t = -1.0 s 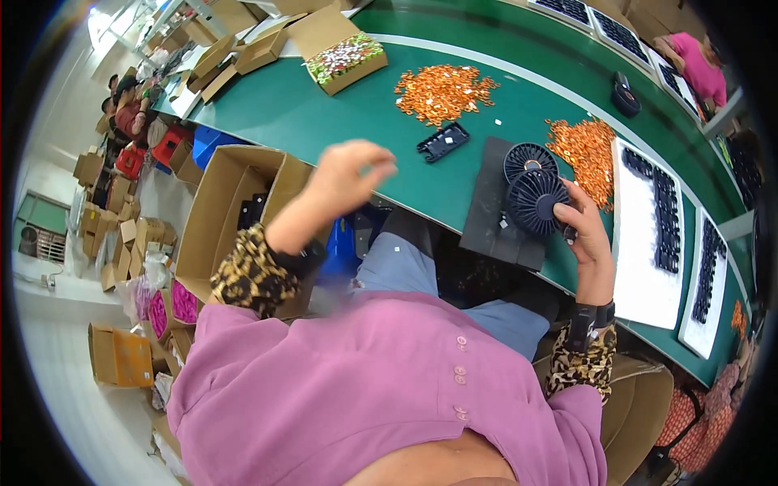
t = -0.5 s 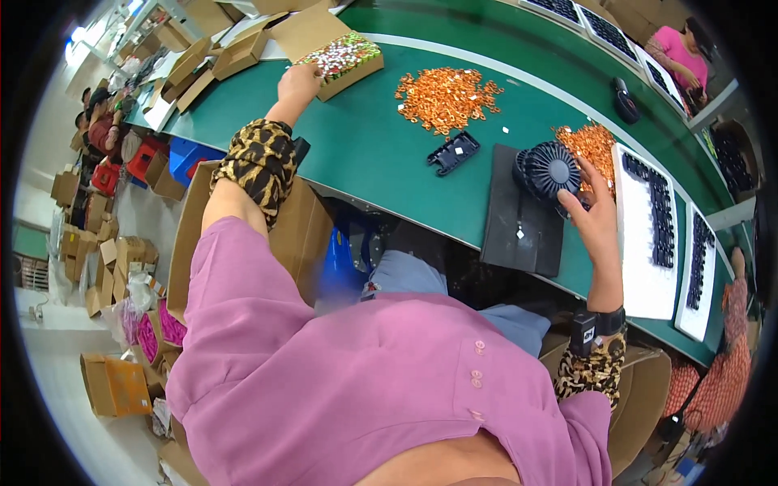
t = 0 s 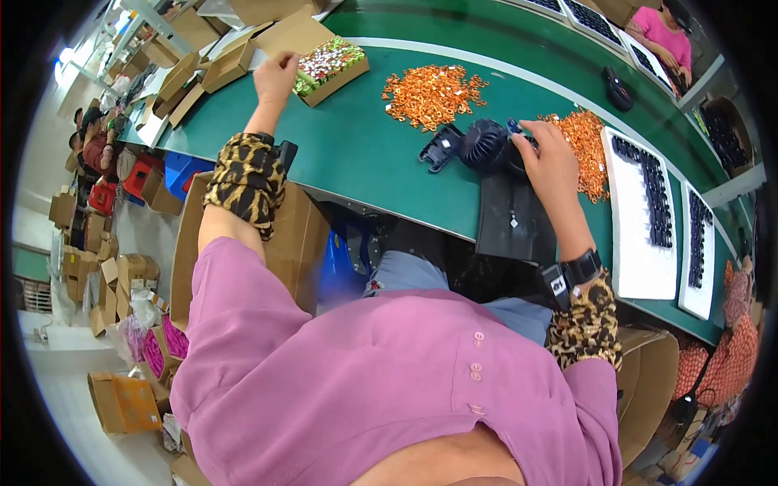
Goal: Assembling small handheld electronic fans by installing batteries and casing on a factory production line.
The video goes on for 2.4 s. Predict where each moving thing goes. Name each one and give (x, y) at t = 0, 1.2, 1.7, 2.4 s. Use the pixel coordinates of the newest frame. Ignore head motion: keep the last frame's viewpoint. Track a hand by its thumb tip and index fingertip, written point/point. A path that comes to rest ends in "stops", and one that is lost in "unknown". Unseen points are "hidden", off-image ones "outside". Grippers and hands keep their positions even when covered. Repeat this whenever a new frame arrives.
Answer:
dark navy handheld fan: (486, 145) (477, 144) (481, 156) (478, 178)
left hand: (299, 58)/(296, 56) (491, 125)/(508, 112) (496, 147)/(508, 112) (493, 154)/(498, 139)
right hand: (516, 139)/(525, 125) (524, 174)/(516, 171) (519, 150)/(505, 163) (510, 159)/(507, 164)

